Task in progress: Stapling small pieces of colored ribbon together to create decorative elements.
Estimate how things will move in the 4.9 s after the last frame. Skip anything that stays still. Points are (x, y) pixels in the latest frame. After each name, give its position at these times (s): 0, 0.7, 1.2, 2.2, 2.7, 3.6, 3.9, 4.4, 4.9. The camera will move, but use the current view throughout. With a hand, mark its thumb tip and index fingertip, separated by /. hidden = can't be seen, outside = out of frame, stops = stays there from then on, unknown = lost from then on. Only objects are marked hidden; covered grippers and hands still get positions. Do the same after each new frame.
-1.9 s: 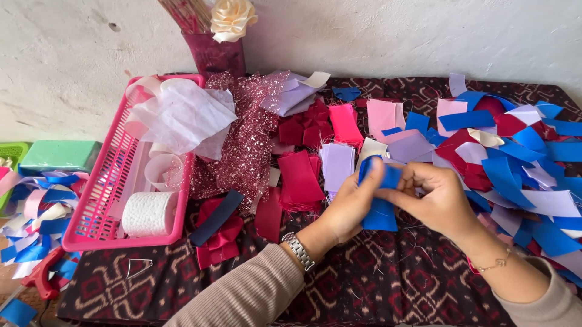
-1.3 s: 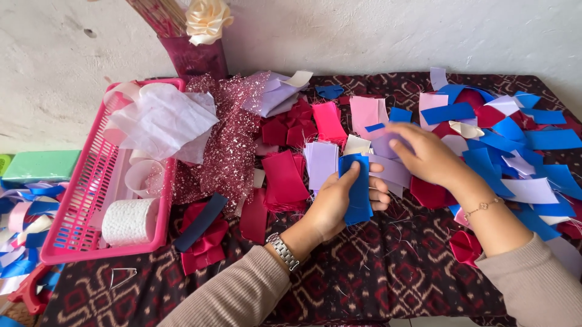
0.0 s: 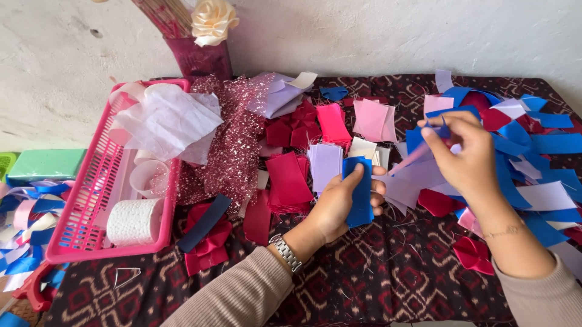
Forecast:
blue ribbon piece: (421, 139) (371, 177) (360, 192) hidden hidden hidden hidden hidden hidden
blue ribbon piece: (398, 128) (398, 128) (398, 128) (398, 128) (416, 139) (374, 204) (368, 199) hidden hidden
left hand: (361, 163)/(384, 172) (348, 146)/(380, 157) (350, 145)/(382, 171) (380, 180)/(385, 186) (368, 166)/(384, 174) (350, 150)/(386, 176) (348, 153)/(396, 177) (356, 157)/(397, 179) (382, 175)/(392, 186)
right hand: (427, 129)/(423, 122) (379, 202)/(372, 177) (378, 210)/(363, 188) (355, 227)/(373, 161) (420, 136)/(433, 110) (387, 190)/(385, 175) (369, 191)/(380, 176) (355, 242)/(371, 160) (439, 129)/(442, 101)

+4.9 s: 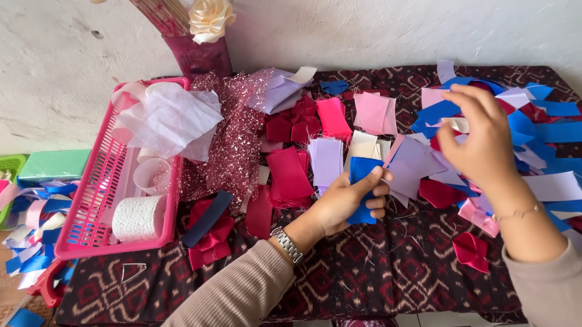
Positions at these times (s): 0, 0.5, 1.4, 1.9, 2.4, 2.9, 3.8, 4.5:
blue ribbon piece: (438, 112) (426, 127) (362, 191) hidden hidden hidden hidden hidden
dark red ribbon piece: hidden hidden (416, 131) (416, 131) (427, 144) (449, 111) (462, 117) (462, 117)
blue ribbon piece: hidden hidden hidden hidden hidden hidden (405, 153) (413, 136)
pink ribbon piece: hidden hidden hidden hidden hidden hidden (399, 144) (410, 121)
left hand: (381, 168)/(392, 180) (379, 166)/(391, 179) (364, 147)/(393, 173) (368, 150)/(394, 184) (371, 161)/(387, 176) stops
right hand: (439, 121)/(441, 92) (431, 128)/(427, 116) (369, 176)/(374, 171) (371, 184)/(370, 145) (429, 130)/(453, 152) (459, 117)/(466, 112) (435, 144)/(435, 167) (428, 149)/(430, 136)

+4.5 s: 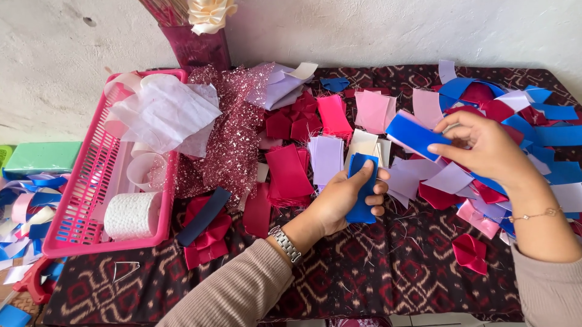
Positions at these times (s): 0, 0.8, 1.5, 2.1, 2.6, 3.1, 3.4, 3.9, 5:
stack of blue ribbon pieces: (362, 188) (360, 186) (364, 186) (366, 190) (361, 186) (359, 186) (360, 185) (374, 208) (367, 186)
blue ribbon piece: (416, 136) (367, 170) hidden hidden hidden hidden hidden hidden hidden
pink ribbon piece: (414, 121) (422, 154) stops
blue ribbon piece: hidden (507, 183) (507, 183) (507, 183) (491, 169) (495, 153) (468, 154) (385, 199) hidden
left hand: (373, 160)/(388, 177) (344, 142)/(381, 161) (373, 155)/(384, 181) (385, 178)/(388, 190) (372, 159)/(388, 176) (367, 158)/(385, 176) (368, 156)/(386, 177) (384, 155)/(407, 194) (388, 167)/(390, 182)
right hand: (431, 150)/(433, 137) (380, 188)/(370, 183) (349, 229)/(375, 158) (356, 225)/(369, 152) (469, 174)/(481, 146) (473, 153)/(510, 172) (458, 129)/(447, 127) (363, 237)/(355, 223) (346, 218)/(384, 139)

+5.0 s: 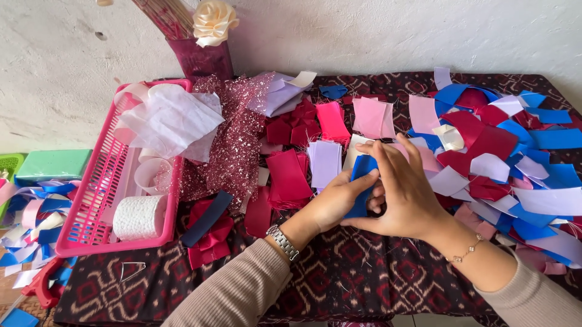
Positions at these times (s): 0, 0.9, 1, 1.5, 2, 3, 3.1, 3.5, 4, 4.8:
pink ribbon piece: (424, 157) (450, 139) (473, 138) hidden hidden hidden hidden hidden hidden hidden
lavender ribbon pieces: hidden (406, 164) (406, 164) (458, 145) (475, 147) stops
blue ribbon piece: hidden hidden hidden hidden hidden (474, 151) (474, 143) (495, 118) (410, 167) (365, 191)
blue ribbon piece: hidden hidden hidden (457, 172) (466, 169) (464, 156) (466, 155) (436, 148) stops
left hand: (382, 170)/(385, 184) (364, 163)/(376, 175) (365, 166)/(377, 179) (367, 170)/(379, 185) (367, 169)/(378, 183) (367, 170)/(379, 184) (367, 170)/(379, 184) (368, 171)/(380, 184) (367, 161)/(385, 187) (365, 163)/(380, 179)
right hand: (341, 219)/(374, 142) (437, 141)/(435, 134) (450, 153)/(453, 118) (464, 162)/(462, 139) (498, 131)/(510, 111) (469, 146)/(515, 156) (473, 143)/(512, 156) (508, 109)/(507, 138) (423, 157)/(420, 173) (366, 181)/(382, 200)

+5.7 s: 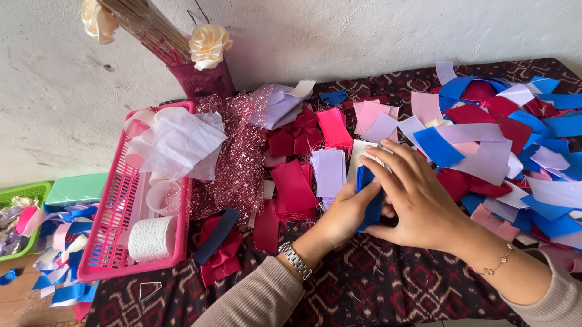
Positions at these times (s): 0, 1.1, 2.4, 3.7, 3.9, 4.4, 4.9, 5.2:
blue ribbon piece: (438, 147) (423, 134) (369, 191) hidden hidden hidden hidden hidden
blue ribbon piece: hidden hidden hidden hidden (524, 149) (550, 97) (563, 93) (554, 93)
blue ribbon piece: hidden hidden hidden hidden hidden (513, 113) (516, 116) (474, 151)
left hand: (382, 176)/(388, 199) (371, 169)/(387, 182) (347, 156)/(387, 178) (370, 165)/(388, 189) stops
right hand: (362, 230)/(361, 159) (428, 142)/(444, 153) (358, 238)/(373, 185) (516, 158)/(547, 139) (513, 163)/(520, 140) (550, 100)/(551, 108) (538, 99)/(552, 117) (543, 92)/(563, 115)

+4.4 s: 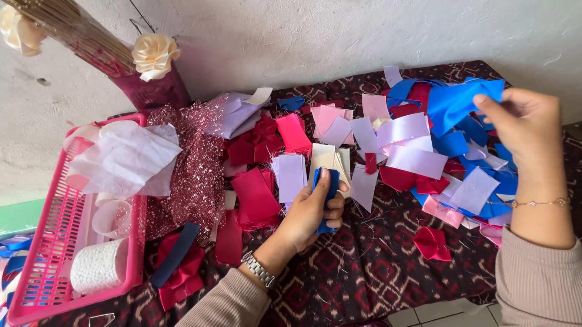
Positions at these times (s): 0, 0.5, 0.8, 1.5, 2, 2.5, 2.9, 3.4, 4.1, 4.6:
blue ribbon piece: (475, 94) (484, 91) (478, 91) (335, 196) (331, 199) hidden hidden hidden hidden hidden
blue ribbon piece: (446, 111) (449, 113) (418, 147) stops
blue ribbon piece: hidden hidden hidden hidden hidden hidden (458, 118) (482, 98) (336, 205) (333, 199)
left hand: (326, 169)/(345, 191) (327, 170)/(346, 192) (325, 168)/(346, 191) (333, 165)/(342, 172) (348, 179)/(352, 183) (339, 170)/(350, 180) (329, 173)/(341, 182) (327, 172)/(341, 181) (318, 160)/(344, 174) (337, 168)/(357, 194)
right hand: (475, 98)/(477, 105) (466, 97)/(478, 112) (470, 91)/(487, 110) (343, 201)/(348, 203) (340, 204)/(352, 207) (338, 204)/(355, 200) (452, 116)/(469, 117) (495, 91)/(500, 91) (333, 186)/(338, 179) (332, 183)/(337, 177)

